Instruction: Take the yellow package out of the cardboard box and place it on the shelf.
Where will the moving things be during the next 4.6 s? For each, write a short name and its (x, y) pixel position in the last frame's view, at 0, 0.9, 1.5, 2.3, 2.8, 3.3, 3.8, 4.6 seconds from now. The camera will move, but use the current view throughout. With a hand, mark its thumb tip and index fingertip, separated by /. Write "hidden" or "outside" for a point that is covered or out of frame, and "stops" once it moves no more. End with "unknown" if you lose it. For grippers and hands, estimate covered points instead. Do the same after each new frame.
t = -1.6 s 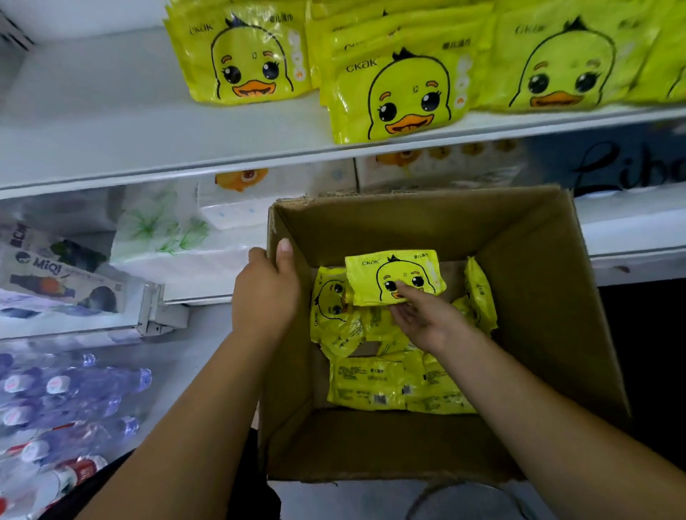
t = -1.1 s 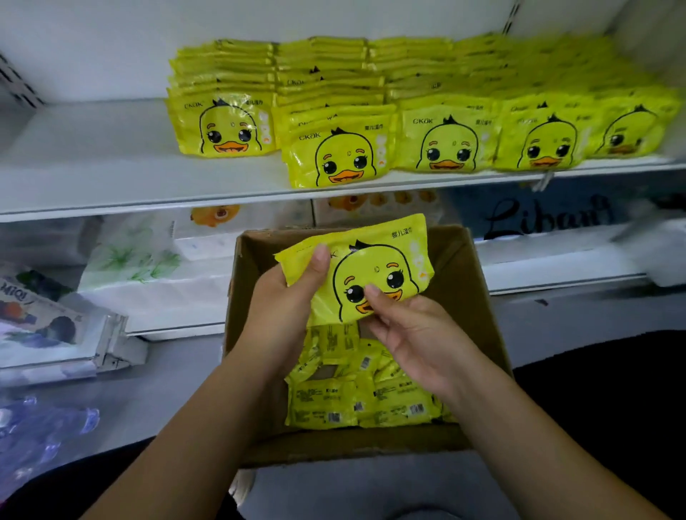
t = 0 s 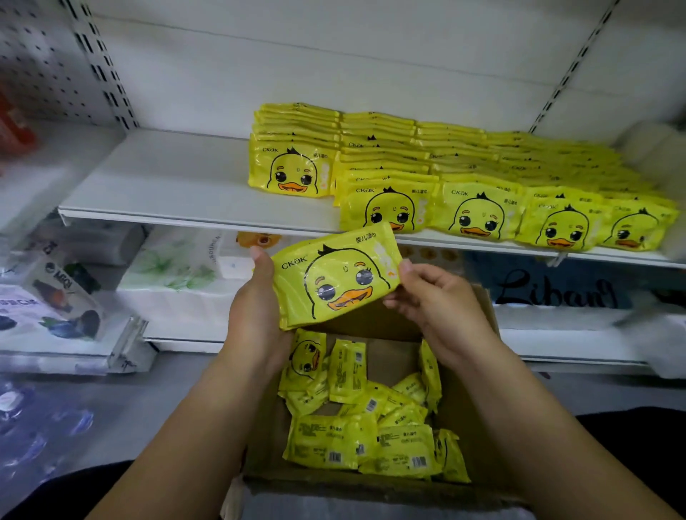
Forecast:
yellow duck wipes pack: (337, 277) (311, 220) (280, 208) (285, 177) stops
yellow duck wipes pack: (317, 266) (253, 253) (216, 229) (207, 198) (325, 236) (352, 274) (366, 261) (339, 222)
left hand: (265, 246)/(300, 251) (231, 211)/(261, 214) (185, 199)/(213, 209) (193, 195)/(194, 189) (285, 210)/(280, 200) (291, 241)/(307, 249) (314, 253)/(324, 257) (276, 224)/(283, 230)
right hand: (401, 268)/(389, 276) (361, 213)/(366, 207) (275, 211)/(299, 198) (271, 150)/(276, 138) (381, 200)/(372, 230) (414, 237)/(406, 262) (433, 224)/(415, 247) (399, 226)/(396, 229)

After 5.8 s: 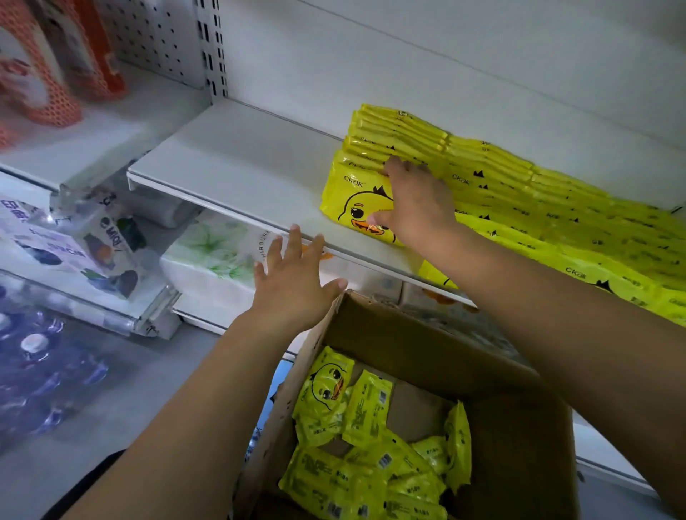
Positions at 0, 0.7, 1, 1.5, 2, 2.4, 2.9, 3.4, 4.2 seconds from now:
yellow duck wipes pack: (364, 204) (390, 227) stops
yellow duck wipes pack: (368, 407) (368, 407) (372, 406) (357, 404) (322, 385) (347, 395) (464, 399) (461, 395) (446, 422)
yellow duck wipes pack: (326, 383) (326, 383) (326, 383) (326, 383) hidden hidden hidden (398, 352) (438, 346)
left hand: (343, 275)/(319, 230) (338, 329)/(303, 326) (331, 329)/(314, 359) (329, 326)/(320, 358) (329, 326)/(317, 355) (329, 325)/(313, 344) (447, 379)/(431, 349) (470, 424)/(460, 394) (411, 361)/(455, 405)
right hand: (367, 219)/(388, 171) (386, 357)/(397, 345) (376, 397)/(386, 402) (365, 395)/(376, 407) (331, 372)/(332, 379) (362, 393)/(361, 395) (507, 426)/(480, 407) (536, 437)/(541, 416) (542, 428)/(529, 440)

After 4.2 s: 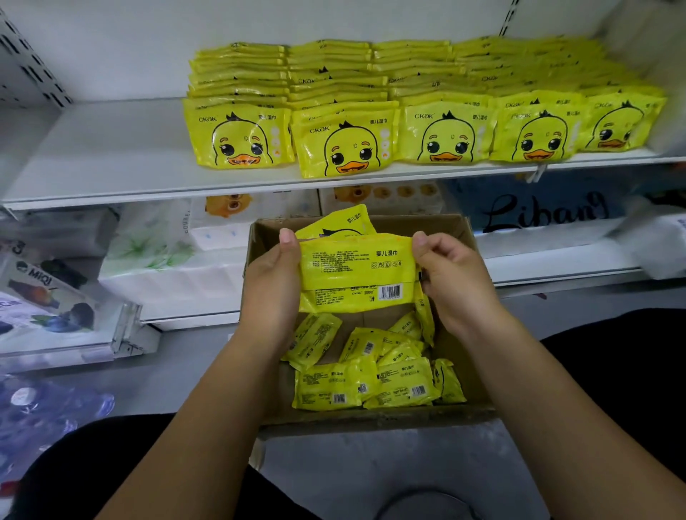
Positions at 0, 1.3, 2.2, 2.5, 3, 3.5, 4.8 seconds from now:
yellow duck wipes pack: (356, 272) (365, 238) (377, 207) (326, 240) (310, 238) (252, 142) (235, 145)
yellow duck wipes pack: (338, 224) (326, 283) (310, 256) (300, 284) (232, 252) (170, 223) (259, 224)
left hand: (289, 229)/(328, 242) (307, 248)/(318, 249) (264, 215)/(298, 238) (285, 227)/(311, 239) (259, 226)/(286, 230) (148, 213)/(144, 211) (217, 227)/(199, 205)
right hand: (411, 235)/(405, 247) (417, 244)/(403, 241) (395, 210)/(391, 215) (311, 290)/(304, 272) (327, 232)/(327, 247) (255, 141)/(258, 118) (271, 146)/(269, 164)

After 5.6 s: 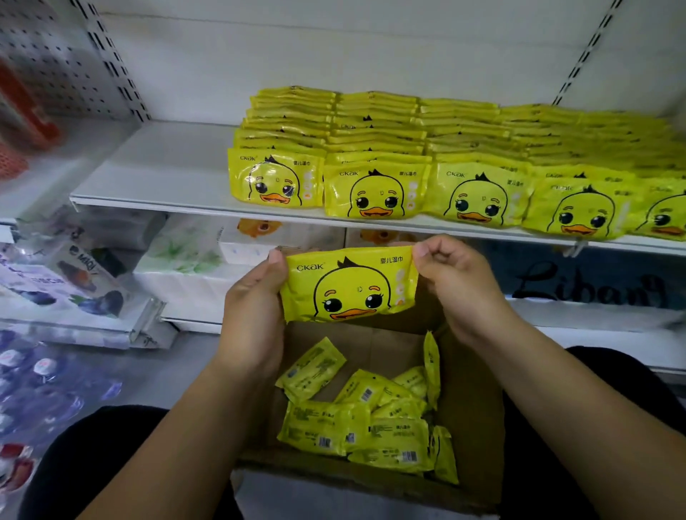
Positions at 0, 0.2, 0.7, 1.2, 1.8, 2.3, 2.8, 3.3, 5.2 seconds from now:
yellow duck wipes pack: (349, 284) (355, 256) (361, 215) (347, 190) (206, 159) (38, 75) (145, 98) (162, 105) hidden
left hand: (277, 257)/(306, 258) (285, 240)/(311, 239) (311, 247)/(328, 246) (292, 227)/(313, 224) (221, 191)/(242, 200) (148, 192)/(150, 190) (172, 190)/(178, 195) (182, 187)/(184, 198) (254, 303)/(252, 329)
right hand: (413, 249)/(408, 259) (414, 238)/(401, 244) (415, 230)/(407, 228) (412, 226)/(412, 213) (277, 207)/(287, 179) (175, 109)/(188, 93) (212, 112)/(211, 85) (221, 112)/(225, 83) (311, 362)/(334, 373)

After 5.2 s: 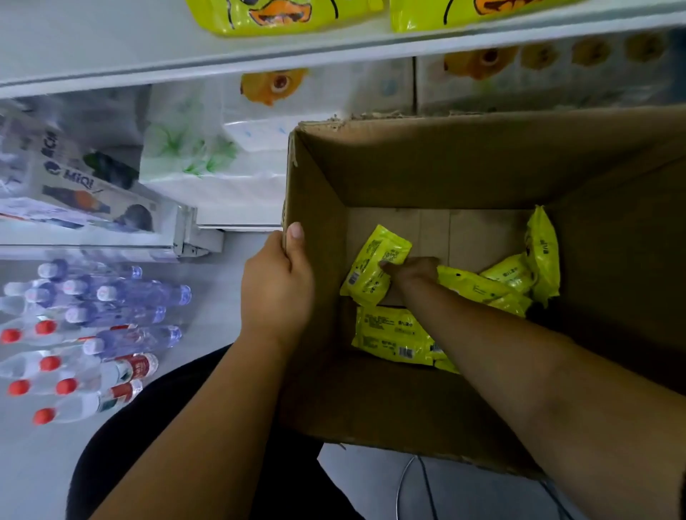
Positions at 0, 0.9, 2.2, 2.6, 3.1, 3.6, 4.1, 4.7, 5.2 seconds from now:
yellow duck wipes pack: (375, 265) hidden (452, 370) (501, 378) (539, 427) (505, 388) (510, 283) (444, 310) (389, 247)
yellow duck wipes pack: (393, 335) (393, 340) (398, 393) (445, 444) (388, 319) (355, 280) (447, 369) (382, 372) (395, 374)
left hand: (291, 224)/(297, 264) (289, 223)/(297, 258) (370, 321)/(387, 293) (402, 326)/(414, 303) (411, 337)/(428, 317) (343, 300)/(372, 273) (375, 306)/(416, 319) (316, 302)/(343, 312) (194, 233)/(369, 202)
right hand: (377, 260)/(404, 266) (381, 328)/(388, 307) (560, 343)/(517, 318) (605, 350)/(566, 297) (684, 346)/(623, 343) outside/(603, 304) (620, 321)/(580, 300) (598, 320)/(578, 323) (410, 327)/(392, 325)

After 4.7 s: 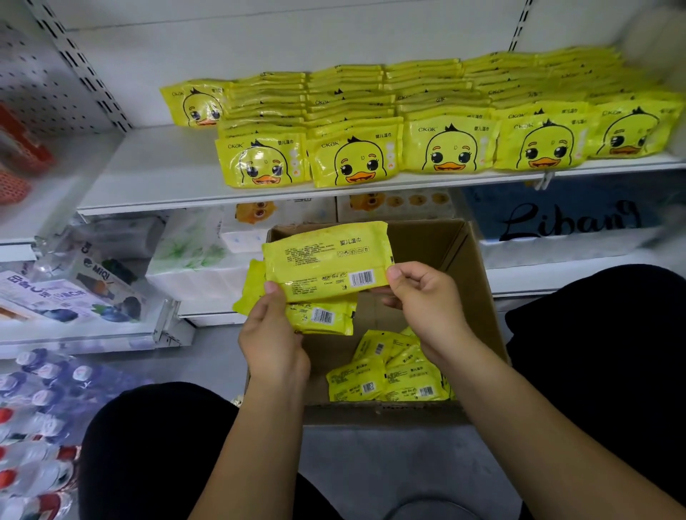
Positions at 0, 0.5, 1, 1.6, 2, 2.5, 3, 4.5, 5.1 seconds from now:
yellow duck wipes pack: (327, 261) (302, 222) (253, 195) (183, 126) (167, 99) (195, 117) (181, 114) stops
yellow duck wipes pack: (311, 313) (311, 284) (276, 251) (114, 200) (129, 197) (147, 194) (164, 171) (252, 155) (235, 143)
left hand: (280, 281)/(292, 284) (250, 220)/(301, 232) (208, 203)/(239, 201) (106, 195)/(70, 197) (118, 193)/(76, 226) (133, 190)/(103, 221) (149, 169)/(113, 194) (220, 186)/(236, 183) (187, 177)/(208, 190)
right hand: (392, 273)/(381, 271) (310, 253)/(306, 256) (278, 185)/(283, 199) (177, 102)/(177, 114) (151, 86)/(152, 75) (185, 116)/(182, 96) (164, 127)/(184, 140) (284, 114)/(277, 118) (283, 116)/(274, 120)

